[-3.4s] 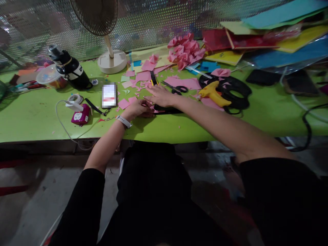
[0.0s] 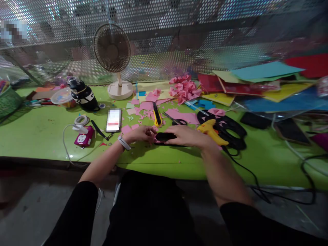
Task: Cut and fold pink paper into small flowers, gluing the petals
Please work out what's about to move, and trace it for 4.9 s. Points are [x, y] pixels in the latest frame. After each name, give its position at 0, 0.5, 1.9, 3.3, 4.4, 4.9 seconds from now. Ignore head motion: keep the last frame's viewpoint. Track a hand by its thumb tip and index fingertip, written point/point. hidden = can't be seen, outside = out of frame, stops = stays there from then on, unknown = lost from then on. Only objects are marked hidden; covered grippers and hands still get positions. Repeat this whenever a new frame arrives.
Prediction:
black stapler: [166, 138] [175, 108] stops
folded pink paper flower: [153, 133] [148, 117] [154, 122] [155, 124] stops
left hand: [156, 142]/[156, 138] [147, 120]/[145, 120] [150, 123]/[153, 117] [151, 125]/[154, 118] stops
right hand: [164, 142]/[161, 139] [168, 107]/[168, 104] [154, 124]/[153, 122] [155, 125]/[153, 124] [154, 124]/[154, 123] [153, 127]/[153, 124]

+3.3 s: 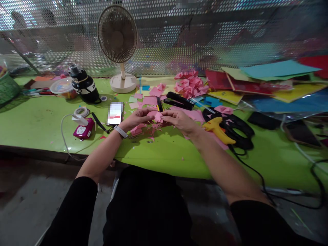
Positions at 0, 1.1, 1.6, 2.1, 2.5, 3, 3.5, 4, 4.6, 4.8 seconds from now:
folded pink paper flower: [158, 118] [158, 118] [158, 119] [158, 121] [158, 121] [157, 121] [157, 118] [156, 111] [158, 113] [158, 113]
left hand: [154, 119]/[158, 112] [155, 119]/[158, 113] [155, 120]/[158, 114] [158, 121]/[156, 120] [158, 122]/[156, 120] [158, 124]/[156, 117] [158, 120]/[158, 111] [153, 116]/[156, 104] [154, 114]/[157, 110] [153, 114]/[156, 111]
right hand: [158, 119]/[157, 118] [158, 118]/[158, 118] [157, 121]/[157, 119] [156, 125]/[155, 121] [158, 122]/[158, 120] [160, 119]/[159, 118] stops

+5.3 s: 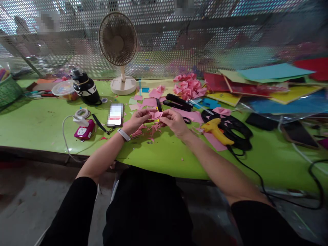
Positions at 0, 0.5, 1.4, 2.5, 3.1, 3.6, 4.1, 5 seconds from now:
left hand: [153, 116]/[156, 112] [154, 117]/[158, 114] [156, 115]/[156, 111] [156, 114]/[155, 111] [152, 112]/[149, 111] [154, 113]/[151, 112] [152, 109]/[154, 104] [152, 115]/[155, 110]
right hand: [157, 118]/[161, 117] [158, 118]/[161, 117] [161, 116]/[158, 113] [160, 116]/[156, 112] [167, 111]/[164, 107] [164, 113]/[162, 111] [162, 113]/[160, 110] [163, 114]/[158, 111]

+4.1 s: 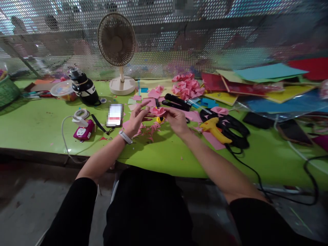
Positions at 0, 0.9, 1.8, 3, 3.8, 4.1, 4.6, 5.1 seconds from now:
left hand: [151, 109]/[153, 104] [152, 115]/[154, 110] [151, 118]/[156, 115] [153, 118]/[153, 118] [154, 123]/[160, 113] [154, 117]/[156, 117] [155, 115]/[156, 113] [154, 115]/[155, 111]
right hand: [161, 113]/[159, 110] [162, 114]/[158, 111] [163, 115]/[155, 113] [158, 118]/[155, 118] [156, 123]/[149, 113] [160, 116]/[156, 113] [158, 116]/[158, 113] [160, 114]/[160, 112]

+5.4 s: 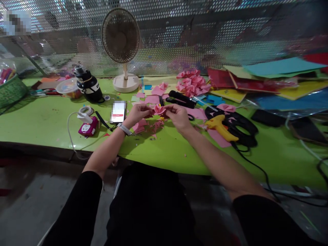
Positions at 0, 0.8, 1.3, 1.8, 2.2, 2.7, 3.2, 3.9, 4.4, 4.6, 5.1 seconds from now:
folded pink paper flower: [160, 110] [151, 114] stops
black-handled scissors: [189, 117] [189, 117] [189, 117] [189, 117] [180, 114] [183, 114] [173, 89] hidden [153, 106] stops
pink paper square: hidden [141, 121] [141, 121] [142, 121] [144, 113] [151, 103] [153, 103] [152, 103] [147, 101] stops
left hand: [153, 111]/[153, 111] [141, 110]/[144, 107] [139, 115]/[136, 112] [140, 124]/[139, 119] [144, 117]/[140, 114] [148, 109]/[147, 100] [155, 111]/[153, 111] [159, 112]/[154, 111] [152, 105]/[148, 104] [152, 106]/[148, 105] [153, 107]/[146, 107]
right hand: [162, 111]/[163, 108] [190, 98]/[188, 97] [184, 106]/[183, 107] [182, 107]/[181, 108] [183, 120]/[186, 117] [185, 122]/[191, 123] [172, 108]/[176, 105] [163, 111]/[170, 107] [160, 121]/[166, 120] stops

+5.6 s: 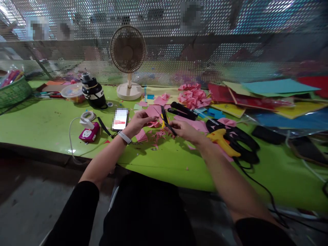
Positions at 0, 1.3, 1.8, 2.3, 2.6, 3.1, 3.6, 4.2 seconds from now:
left hand: [157, 118]/[153, 118] [154, 114]/[151, 116] [152, 112]/[149, 117] [153, 113]/[150, 118] [153, 112]/[150, 118] [154, 114]/[152, 118] [152, 115]/[154, 109] [150, 114]/[151, 109]
right hand: [163, 131]/[167, 131] [163, 129]/[168, 130] [163, 130]/[168, 130] [161, 131]/[167, 131] [161, 130]/[167, 131] [161, 130]/[166, 131] [159, 131]/[165, 132] [170, 123]/[168, 129]

